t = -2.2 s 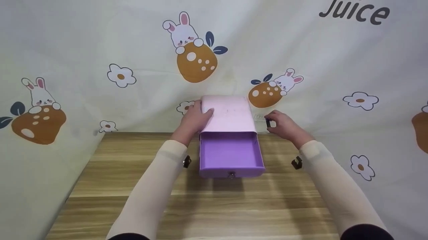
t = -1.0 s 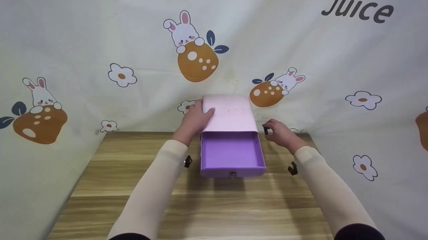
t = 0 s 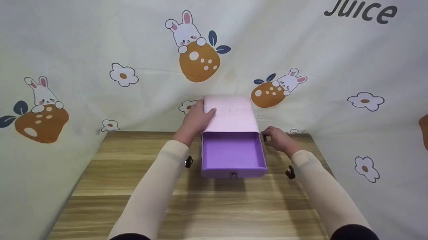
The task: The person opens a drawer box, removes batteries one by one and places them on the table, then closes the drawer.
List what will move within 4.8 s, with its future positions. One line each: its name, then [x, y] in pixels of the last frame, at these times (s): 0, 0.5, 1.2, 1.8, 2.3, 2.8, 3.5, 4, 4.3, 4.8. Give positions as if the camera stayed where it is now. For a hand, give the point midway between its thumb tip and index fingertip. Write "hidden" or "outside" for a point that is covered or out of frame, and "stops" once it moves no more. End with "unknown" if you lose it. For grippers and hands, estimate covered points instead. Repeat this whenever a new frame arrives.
right hand: [260, 142] [260, 144] [259, 147] [259, 148] [259, 149] [260, 145] [272, 136] [265, 151] [238, 182] [230, 189]

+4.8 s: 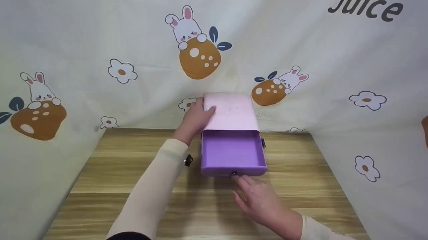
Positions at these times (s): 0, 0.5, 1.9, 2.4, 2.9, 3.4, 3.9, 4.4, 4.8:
purple drawer: [233, 156] [234, 156] [233, 151] [232, 148] [232, 145] [232, 140] [231, 137] stops
right hand: [230, 188] [232, 183] [231, 176] [230, 170] [228, 164] [227, 155] [226, 151] [226, 148] [225, 146]

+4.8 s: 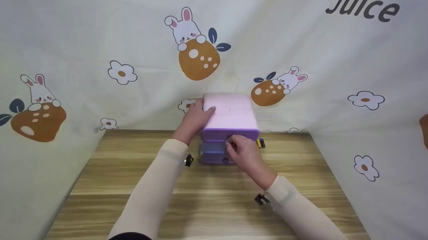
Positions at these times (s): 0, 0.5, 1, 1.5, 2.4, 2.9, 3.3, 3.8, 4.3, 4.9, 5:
right hand: [225, 146] [225, 146] [226, 159] [223, 162] [224, 158] [223, 158] [224, 159] [223, 159] [228, 153] [225, 161] [226, 163]

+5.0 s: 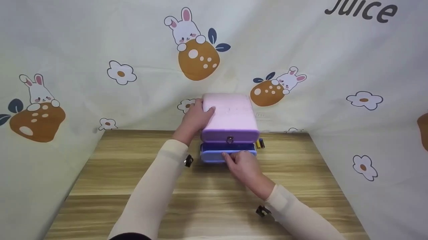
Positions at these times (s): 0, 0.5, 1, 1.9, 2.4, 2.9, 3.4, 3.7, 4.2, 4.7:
blue drawer: [228, 153] [229, 155] [230, 158] [230, 161] [230, 163] [230, 165] stops
right hand: [225, 163] [227, 171] [226, 179] [227, 186] [227, 189] [225, 193] [226, 197] [226, 197] [230, 187] [236, 167]

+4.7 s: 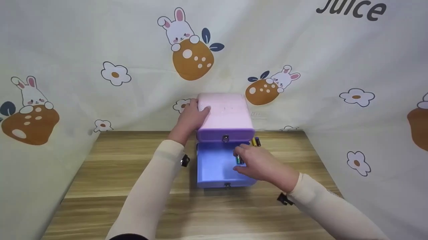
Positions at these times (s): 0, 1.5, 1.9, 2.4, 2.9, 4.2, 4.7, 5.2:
green battery: [238, 159] hidden hidden hidden [236, 162] [257, 152] [263, 145] [266, 139]
right hand: [232, 166] [230, 158] [230, 158] [229, 162] [230, 167] [249, 156] [255, 149] [261, 144]

